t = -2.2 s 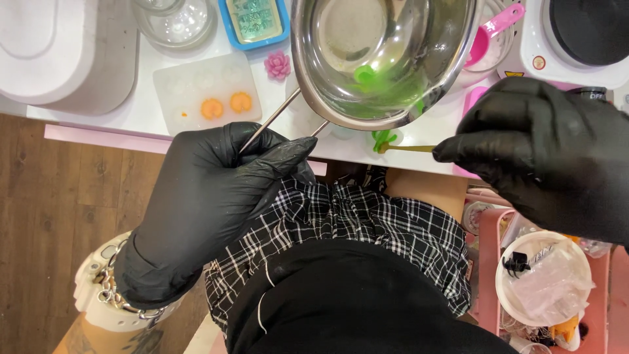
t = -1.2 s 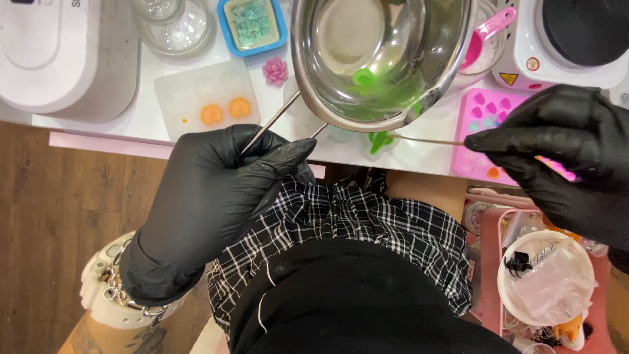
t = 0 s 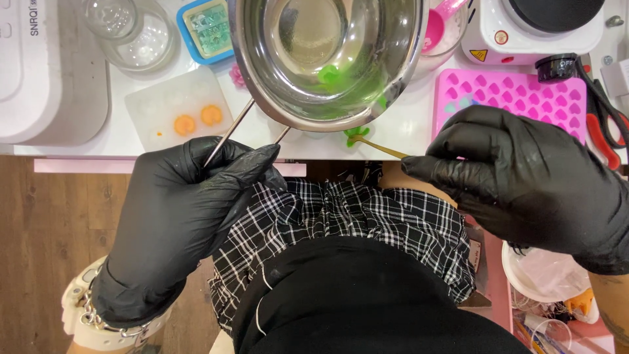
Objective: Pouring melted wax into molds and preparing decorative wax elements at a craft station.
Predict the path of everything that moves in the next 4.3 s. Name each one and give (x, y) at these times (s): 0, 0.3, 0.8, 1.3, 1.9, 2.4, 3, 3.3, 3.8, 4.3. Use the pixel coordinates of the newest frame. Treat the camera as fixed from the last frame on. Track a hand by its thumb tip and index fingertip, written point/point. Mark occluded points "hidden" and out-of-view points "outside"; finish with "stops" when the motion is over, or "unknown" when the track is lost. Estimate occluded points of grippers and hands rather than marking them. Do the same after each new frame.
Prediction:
steel melting pot with wire handle: (327, 47) (331, 46) (329, 46) (342, 39) outside outside outside outside outside outside
long gold spoon: (398, 154) (401, 160) (409, 156) (484, 125) outside outside outside outside stops
black hot plate knob: (557, 68) (557, 68) (557, 68) (557, 68) (557, 68) (557, 68) (557, 68) (557, 68) (589, 86) (575, 87)
left hand: (262, 154)/(267, 176) (262, 152)/(267, 175) (259, 154)/(264, 173) (268, 156)/(275, 181) (454, 41)/(430, 100) outside/(515, 16) outside outside outside (359, 72)/(359, 51)
right hand: (441, 199)/(402, 156) (444, 199)/(408, 166) (458, 197)/(422, 164) (538, 143)/(532, 127) outside outside outside (604, 101)/outside (571, 89)/(594, 92) (558, 93)/(592, 92)

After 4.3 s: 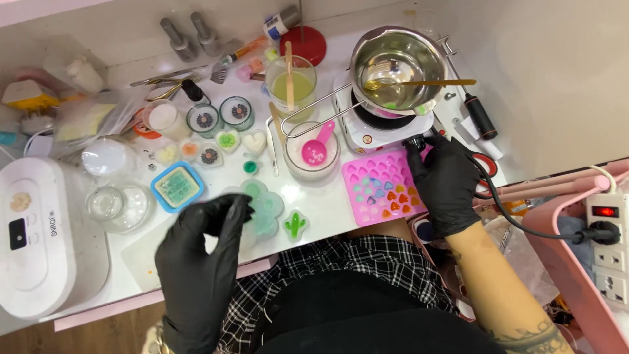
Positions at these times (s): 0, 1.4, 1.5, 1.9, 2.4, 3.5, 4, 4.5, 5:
pink measuring scoop: (317, 148) (314, 147) (314, 148) (304, 153) (309, 150) (404, 74) (390, 85) (379, 128) (311, 142)
black hot plate knob: (415, 144) (402, 141) stops
left hand: (238, 209)/(234, 198) (218, 249)/(217, 232) (224, 246)/(224, 229) (271, 221)/(267, 205) (271, 213)/(267, 195) (256, 224)/(255, 198) (252, 224)/(249, 201) (232, 225)/(230, 203) (232, 237)/(229, 213)
right hand: (406, 151)/(425, 144) (325, 125)/(331, 121) (328, 133)/(334, 131) (317, 153)/(323, 150) (338, 142)/(337, 146) (439, 81)/(443, 92) (422, 106)/(421, 97) (427, 137)/(423, 144) (328, 149)/(331, 144)

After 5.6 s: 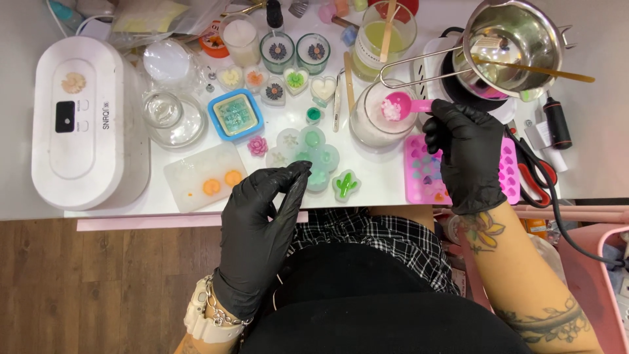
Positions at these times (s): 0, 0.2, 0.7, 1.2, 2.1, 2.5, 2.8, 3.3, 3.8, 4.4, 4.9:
pink measuring scoop: (404, 106) (405, 109) (402, 110) (415, 118) (516, 90) (526, 81) (526, 78) (419, 110) (405, 117) stops
left hand: (301, 190)/(306, 164) (301, 191)/(308, 164) (307, 182)/(314, 157) (310, 184)/(316, 156) (313, 184)/(322, 157) (305, 204)/(311, 164) unknown
right hand: (440, 107)/(435, 108) (440, 110)/(435, 111) (424, 130)/(428, 125) (455, 130)/(447, 133) (533, 128)/(546, 108) (540, 125)/(546, 114) (546, 127)/(564, 118) (441, 141)/(450, 132) (448, 175)/(451, 153) (409, 186)/(409, 161) (533, 197)/(539, 180)

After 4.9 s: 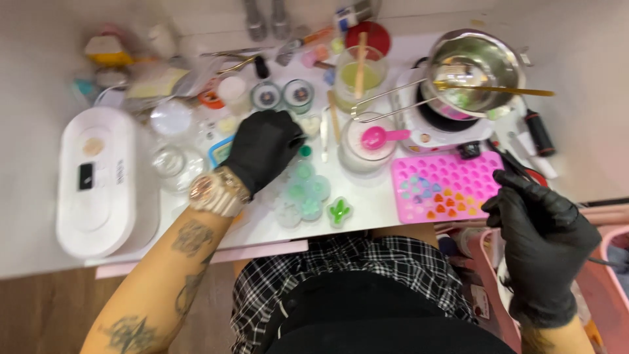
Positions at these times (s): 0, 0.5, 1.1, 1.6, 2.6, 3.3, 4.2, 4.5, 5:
long gold spoon: (495, 89) (489, 97) (544, 82) (570, 63) (560, 43) (570, 42) (491, 120) (490, 117) (481, 115)
small green pigment pot with flip lid: (306, 150) (290, 155) (399, 98) (441, 73) (432, 87) (444, 78) (428, 70) (409, 77) (426, 123)
left hand: (298, 145)/(293, 141) (276, 145)/(263, 141) (377, 76)/(356, 69) (438, 53)/(417, 44) (368, 51)/(358, 46) (381, 61)/(371, 56) (407, 45)/(394, 35) (386, 53)/(368, 47) (400, 96)/(381, 94)
right hand: (503, 196)/(505, 180) (541, 104)/(549, 97) (528, 86)/(522, 81) outside/(618, 59) (623, 19)/(587, 40) outside/(598, 39) (507, 132)/(500, 109) (502, 135)/(499, 109) (435, 185)/(457, 125)

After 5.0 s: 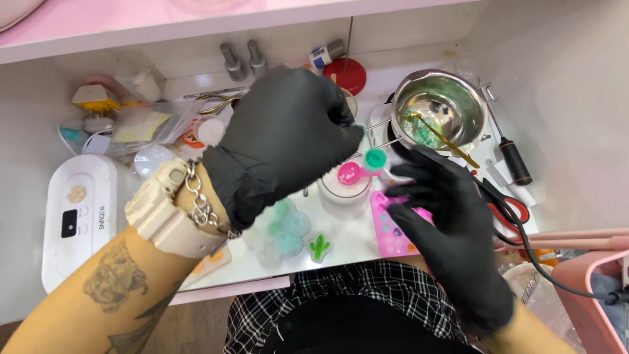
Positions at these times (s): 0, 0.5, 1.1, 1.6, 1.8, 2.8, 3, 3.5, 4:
small green pigment pot with flip lid: (374, 157) (375, 184) (371, 209) (354, 233) (354, 234) (355, 243) (350, 237) (350, 229) (347, 235)
left hand: (353, 131)/(337, 129) (367, 217)/(360, 185) (334, 243)/(355, 195) (330, 249)/(337, 230) (327, 258)/(332, 240) (329, 256)/(336, 238) (344, 265)/(348, 223) (335, 246)/(341, 207) (335, 255)/(337, 215)
right hand: (398, 214)/(416, 154) (371, 205)/(378, 175) (362, 229)/(363, 194) (349, 253)/(342, 225) (348, 263)/(341, 233) (353, 257)/(348, 237) (385, 255)/(374, 228) (358, 275)/(351, 215) (348, 267)/(341, 222)

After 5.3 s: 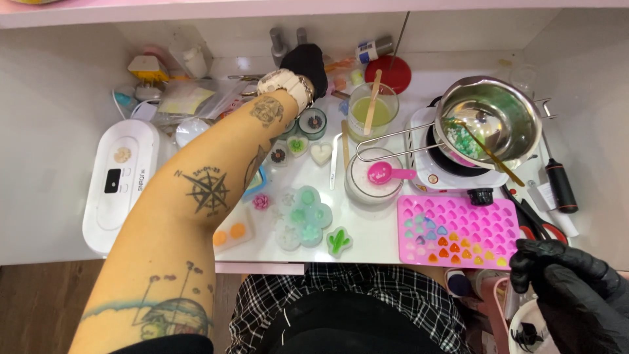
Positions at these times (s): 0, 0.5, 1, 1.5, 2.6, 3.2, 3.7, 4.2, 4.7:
rectangular translucent mold with orange wax flowers: (232, 228) (232, 228) (232, 228) (226, 235) (232, 264) (267, 252) (264, 250) (190, 251) (219, 228)
left hand: (343, 69)/(337, 61) (307, 78)/(301, 73) (186, 265)/(181, 260) (202, 245)/(211, 247) (224, 279)/(216, 271) (232, 267)/(226, 258) (228, 267)/(220, 256) (174, 264)/(178, 257) (199, 233)/(200, 227)

